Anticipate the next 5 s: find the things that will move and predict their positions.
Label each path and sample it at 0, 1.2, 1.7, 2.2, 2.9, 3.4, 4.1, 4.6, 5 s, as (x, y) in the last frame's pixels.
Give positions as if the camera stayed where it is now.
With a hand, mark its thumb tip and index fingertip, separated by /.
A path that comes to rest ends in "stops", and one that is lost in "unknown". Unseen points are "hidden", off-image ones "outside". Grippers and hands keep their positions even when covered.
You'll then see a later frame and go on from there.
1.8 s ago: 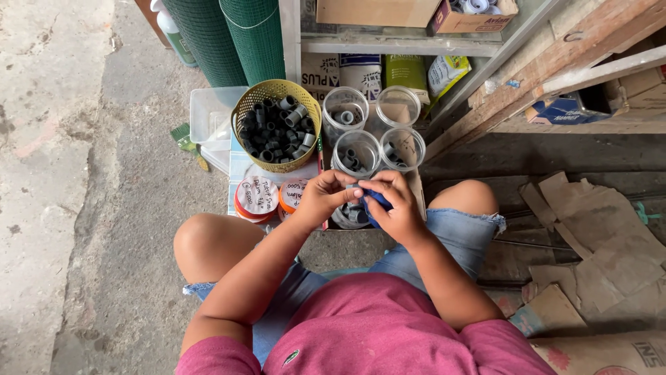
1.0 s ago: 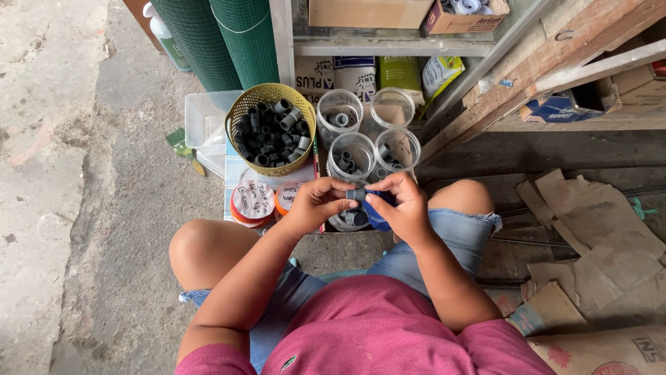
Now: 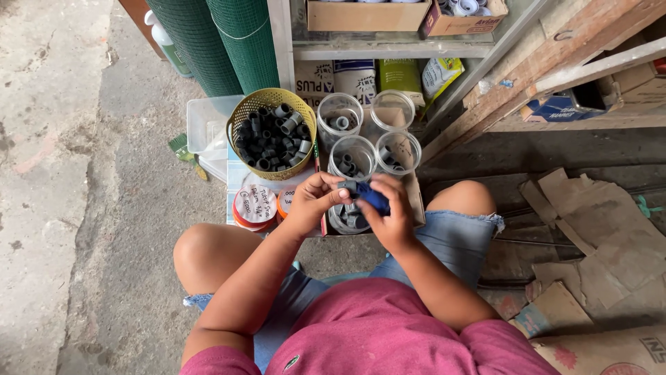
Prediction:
blue cloth: (374, 199) (373, 220) (371, 221) (374, 221) (372, 220) (377, 223) (373, 213) (370, 216) (368, 217)
left hand: (348, 193)/(344, 180) (351, 197)/(352, 191) (349, 188)/(345, 196) (357, 196)/(353, 181) (355, 197)/(348, 180) (361, 198)/(355, 177) (350, 191)/(345, 173) (353, 194)/(349, 176) (352, 192)/(347, 169)
right hand: (358, 201)/(372, 181) (370, 189)/(364, 185) (365, 198)/(360, 191) (371, 188)/(367, 183) (366, 191)/(369, 183) (372, 190)/(367, 188) (365, 186)/(367, 173) (359, 188)/(358, 183) (357, 192)/(357, 187)

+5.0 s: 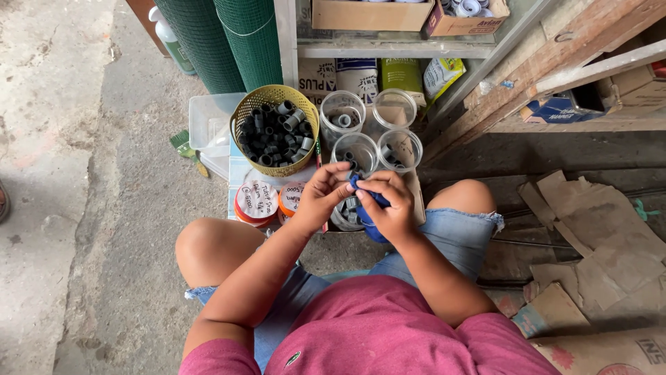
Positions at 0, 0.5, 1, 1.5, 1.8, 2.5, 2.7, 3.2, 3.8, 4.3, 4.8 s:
right hand: (361, 187)/(361, 182) (358, 187)/(361, 183) (372, 178)/(371, 171) (361, 181)/(361, 178) (360, 181)/(362, 180) (361, 184)/(362, 181) (361, 181)/(363, 180) (364, 178)/(367, 177) (365, 179)/(367, 178) (360, 186)/(360, 185) (364, 184)/(367, 175)

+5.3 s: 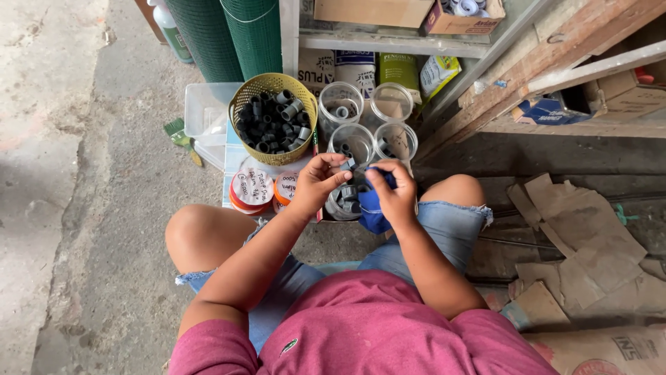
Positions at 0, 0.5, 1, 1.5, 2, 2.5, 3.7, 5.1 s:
grey PVC pipe fitting: (348, 165) (350, 178) (355, 186) (349, 176) (344, 166) (345, 170) (351, 170) (348, 174)
left hand: (350, 175)/(342, 158) (358, 187)/(352, 171) (360, 193)/(354, 186) (353, 179)/(353, 167) (348, 174)/(339, 157) (349, 175)/(345, 162) (351, 177)/(352, 162) (340, 169)/(352, 166)
right hand: (365, 172)/(371, 169) (355, 170)/(357, 167) (361, 168)/(361, 167) (376, 165)/(377, 160) (358, 167)/(360, 164) (353, 167)/(355, 166) (358, 170)/(361, 168) (362, 166)/(362, 163)

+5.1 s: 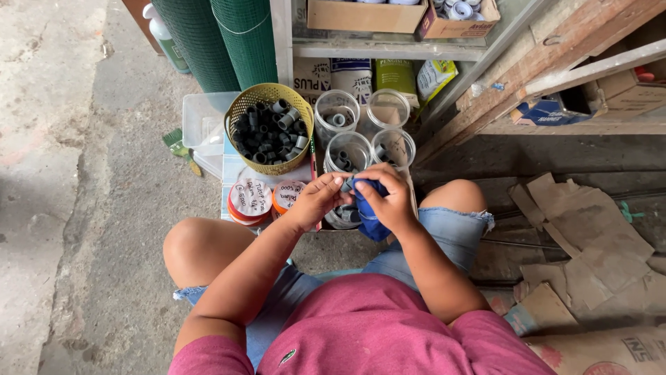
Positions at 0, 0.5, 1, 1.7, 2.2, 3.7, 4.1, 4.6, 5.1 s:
left hand: (339, 179)/(352, 175) (336, 177)/(348, 166) (344, 185)/(341, 172) (347, 186)/(347, 168) (346, 186)/(345, 172) (344, 183)/(343, 181) (344, 182)/(348, 182) (352, 192)/(348, 184) (351, 190)/(353, 183)
right hand: (360, 178)/(360, 174) (377, 180)/(379, 176) (349, 185)/(351, 183) (365, 177)/(365, 173) (365, 178)/(366, 174) (354, 179)/(357, 173) (355, 186)/(353, 180) (357, 184)/(356, 181) (360, 184)/(358, 185)

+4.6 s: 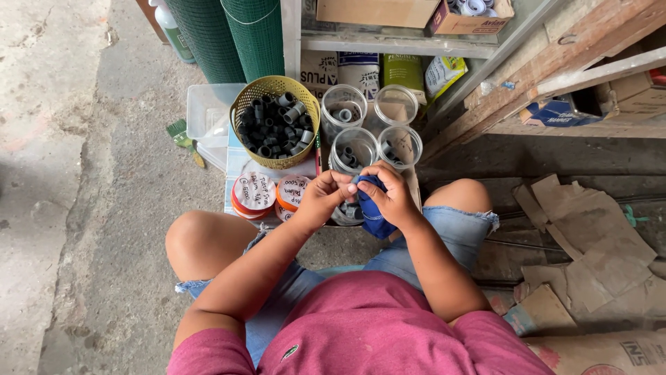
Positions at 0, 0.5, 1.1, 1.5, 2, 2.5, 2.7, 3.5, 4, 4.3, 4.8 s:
blue cloth: (373, 210) (374, 212) (374, 212) (372, 211) (365, 209) (365, 210) (367, 210) (383, 211) (383, 181) stops
left hand: (356, 189)/(352, 180) (355, 186)/(357, 179) (351, 182)/(359, 183) (345, 178)/(355, 182) (344, 177)/(348, 181) (349, 184)/(355, 199) (349, 182)/(354, 196) (353, 177)/(359, 177) (347, 153)/(351, 157) (349, 168)/(351, 172) (353, 172)/(357, 167)
right hand: (362, 181)/(361, 177) (365, 180)/(363, 181) (363, 184)/(362, 181) (360, 184)/(357, 180) (357, 184)/(356, 180) (353, 192)/(357, 188) (359, 188)/(359, 183) (372, 183)/(366, 176) (358, 157)/(360, 142) (357, 175)/(356, 165) (361, 170)/(360, 163)

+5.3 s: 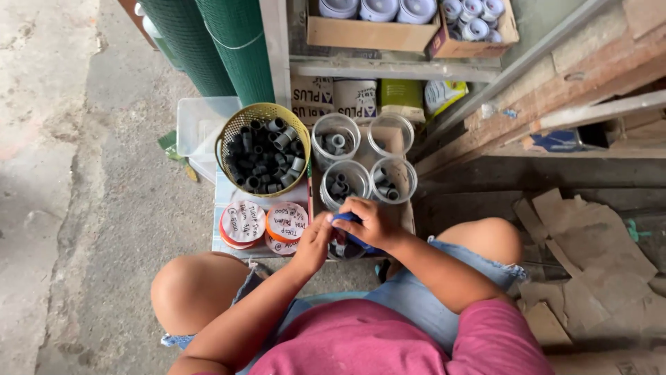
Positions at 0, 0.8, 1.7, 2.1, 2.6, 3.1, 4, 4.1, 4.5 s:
blue cloth: (353, 229) (404, 215) (399, 210) (399, 209) (398, 208) (398, 207) (369, 230) (367, 230) (360, 226)
grey PVC pipe fitting: hidden (396, 161) (396, 131) (389, 136) hidden hidden hidden hidden hidden
light grey PVC pipe fitting: (285, 138) (285, 138) (285, 138) (285, 138) (285, 138) (284, 130) (333, 198) (335, 201) (326, 195)
left hand: (333, 215)/(345, 224) (364, 245)/(363, 239) (352, 232)/(350, 229) (350, 231)/(347, 229) (345, 225)/(343, 223) (285, 134)/(276, 124) (330, 197)/(328, 191) (336, 202)/(333, 193) (329, 202)/(321, 185)
right hand: (336, 222)/(340, 215) (408, 165)/(403, 157) (398, 139)/(400, 134) (394, 141)/(395, 136) (395, 135)/(406, 129) (408, 163)/(403, 153) (352, 204)/(359, 198) (349, 202)/(356, 200) (342, 210)/(339, 199)

